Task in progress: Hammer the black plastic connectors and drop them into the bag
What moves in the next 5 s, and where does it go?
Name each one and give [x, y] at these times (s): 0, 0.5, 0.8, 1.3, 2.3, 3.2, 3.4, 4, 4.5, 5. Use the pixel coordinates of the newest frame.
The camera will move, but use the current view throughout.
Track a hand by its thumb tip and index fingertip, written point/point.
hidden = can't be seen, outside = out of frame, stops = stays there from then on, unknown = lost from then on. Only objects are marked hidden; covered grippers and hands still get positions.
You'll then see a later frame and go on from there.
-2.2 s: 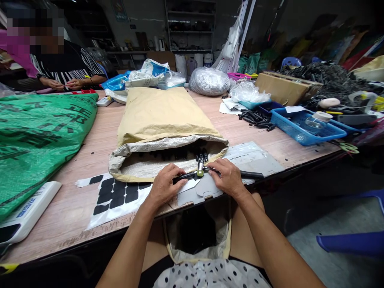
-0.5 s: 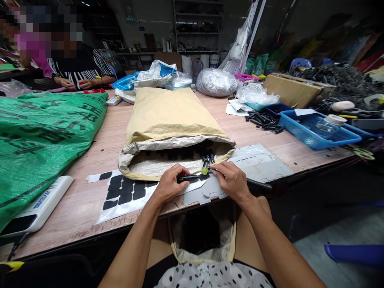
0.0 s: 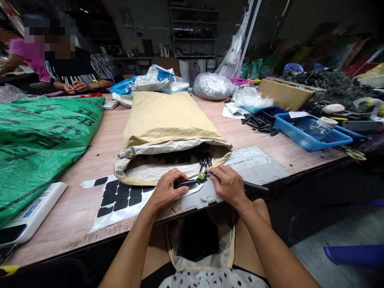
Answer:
small hammer with yellow-green face and black handle: [203, 172] [203, 171] [203, 171] [203, 172] [203, 170] [193, 166] [194, 172] [202, 171] stops
black plastic connector: [187, 183] [207, 237] hidden hidden hidden hidden hidden hidden hidden hidden
black plastic connector: hidden hidden hidden hidden [188, 182] [187, 180] [187, 181] [188, 183] [216, 253] hidden
left hand: [187, 186]/[187, 182] [207, 246]/[209, 238] [213, 260]/[214, 250] [173, 154]/[168, 159] [187, 185]/[186, 182] [187, 185]/[187, 180] [186, 184]/[186, 179] [186, 187]/[186, 182] [209, 256]/[213, 252] [210, 230]/[214, 232]
right hand: [213, 175]/[208, 172] [213, 176]/[208, 171] [213, 176]/[209, 170] [213, 176]/[209, 171] [215, 172]/[209, 168] [203, 176]/[195, 170] [205, 179]/[198, 174] [214, 173]/[209, 170] stops

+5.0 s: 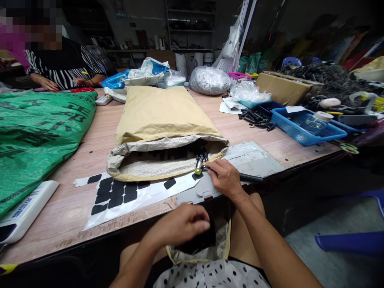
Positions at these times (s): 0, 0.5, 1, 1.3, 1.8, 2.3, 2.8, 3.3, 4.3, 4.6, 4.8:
small hammer with yellow-green face and black handle: [199, 166] [199, 167] [199, 167] [199, 167] [196, 164] [187, 170] [197, 163] [201, 168] stops
left hand: [206, 225]/[210, 226] [169, 154]/[173, 149] [185, 179]/[185, 177] [185, 183]/[186, 176] [185, 180]/[186, 175] [184, 179]/[186, 177] [184, 179]/[186, 175] [185, 180]/[185, 175] [214, 242]/[216, 237] [173, 154]/[172, 158] [172, 155]/[168, 157]
right hand: [210, 170]/[205, 166] [210, 170]/[205, 166] [210, 170]/[205, 166] [210, 170]/[205, 166] [209, 170]/[201, 163] [200, 176]/[191, 170] [208, 170]/[200, 164] [213, 171]/[207, 167] stops

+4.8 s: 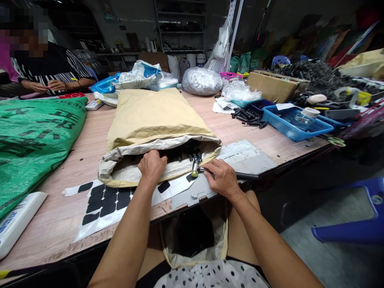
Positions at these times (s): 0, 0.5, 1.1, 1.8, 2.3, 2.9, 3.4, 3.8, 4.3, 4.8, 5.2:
small hammer with yellow-green face and black handle: [195, 169] [195, 169] [195, 168] [187, 168] [194, 166] [193, 170] stops
black plastic connector: hidden [176, 176] [179, 179] [179, 179] [179, 181] [179, 182] [197, 216] hidden hidden hidden hidden
left hand: [166, 158]/[162, 160] [176, 180]/[175, 179] [180, 183]/[179, 179] [180, 183]/[180, 180] [177, 185]/[177, 182] [180, 186]/[177, 185] [193, 218]/[195, 219] [202, 235]/[201, 230] [177, 163]/[174, 168] [165, 160]/[162, 162] [175, 185]/[175, 182]
right hand: [206, 172]/[202, 168] [207, 172]/[203, 168] [208, 169]/[200, 165] [200, 176]/[190, 170] [205, 168]/[198, 166] [204, 173]/[200, 169] stops

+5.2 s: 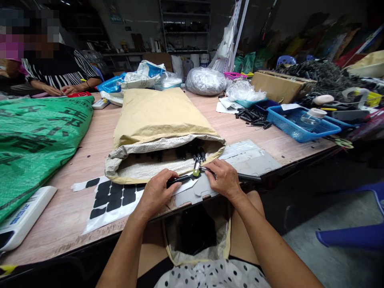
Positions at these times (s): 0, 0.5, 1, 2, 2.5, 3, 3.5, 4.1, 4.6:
small hammer with yellow-green face and black handle: [197, 169] [197, 167] [183, 167] [196, 169] stops
black plastic connector: [179, 179] [181, 178] [180, 177] [180, 179] [180, 181] [204, 229] hidden hidden hidden
left hand: [179, 182]/[179, 180] [182, 181]/[181, 177] [182, 181]/[180, 178] [180, 182]/[179, 178] [182, 183]/[181, 181] [202, 233]/[202, 227] [199, 186]/[198, 193] [175, 160]/[171, 164] [180, 181]/[178, 179]
right hand: [208, 171]/[204, 167] [209, 169]/[203, 165] [195, 174]/[187, 169] [207, 170]/[202, 168] stops

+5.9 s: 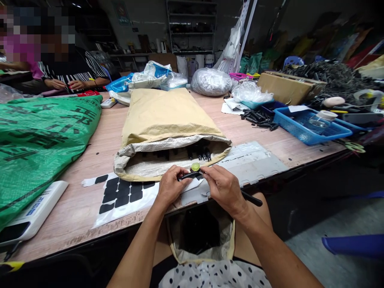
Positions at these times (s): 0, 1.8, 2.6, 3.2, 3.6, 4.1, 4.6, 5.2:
small hammer with yellow-green face and black handle: [196, 167] [205, 169] [205, 168] [206, 169] [193, 169] [194, 166] [203, 165] [208, 171]
left hand: [190, 178]/[189, 175] [209, 237]/[210, 232] [185, 158]/[181, 160] [190, 180]/[189, 176] [189, 180]/[188, 177] [189, 180]/[188, 176] [188, 181]/[188, 177] [187, 177]/[184, 178]
right hand: [207, 175]/[199, 168] [215, 172]/[212, 167] [215, 171]/[213, 169] [219, 172]/[213, 167] [205, 174]/[197, 170] [206, 173]/[198, 168] [215, 171]/[207, 165] [219, 173]/[214, 170]

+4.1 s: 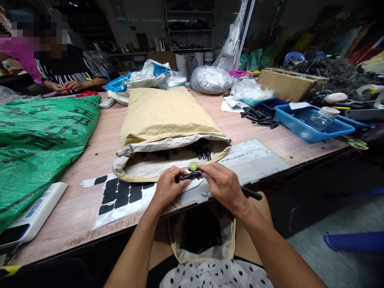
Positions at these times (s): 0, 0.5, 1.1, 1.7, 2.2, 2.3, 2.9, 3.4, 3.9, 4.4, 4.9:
small hammer with yellow-green face and black handle: [193, 166] [203, 165] [207, 171] [207, 171] [207, 171] [207, 171] [207, 171] [207, 171] [202, 165] [201, 165] [207, 165]
black plastic connector: [188, 176] [187, 177] [185, 174] [215, 239] hidden hidden hidden hidden hidden hidden hidden
black plastic connector: hidden hidden hidden hidden hidden hidden [198, 153] [192, 175] stops
left hand: [189, 180]/[187, 177] [187, 181]/[187, 177] [186, 177]/[184, 178] [210, 244]/[212, 241] [211, 183]/[210, 190] [203, 156]/[200, 163] [197, 156]/[194, 158] [191, 179]/[190, 175] stops
right hand: [205, 173]/[197, 168] [214, 170]/[206, 165] [219, 172]/[214, 170] [218, 173]/[214, 170] [218, 173]/[214, 170] [218, 173]/[214, 170] [218, 173]/[215, 170] [217, 173]/[215, 170] [213, 171]/[205, 164] [211, 172]/[203, 166] [217, 168]/[211, 165]

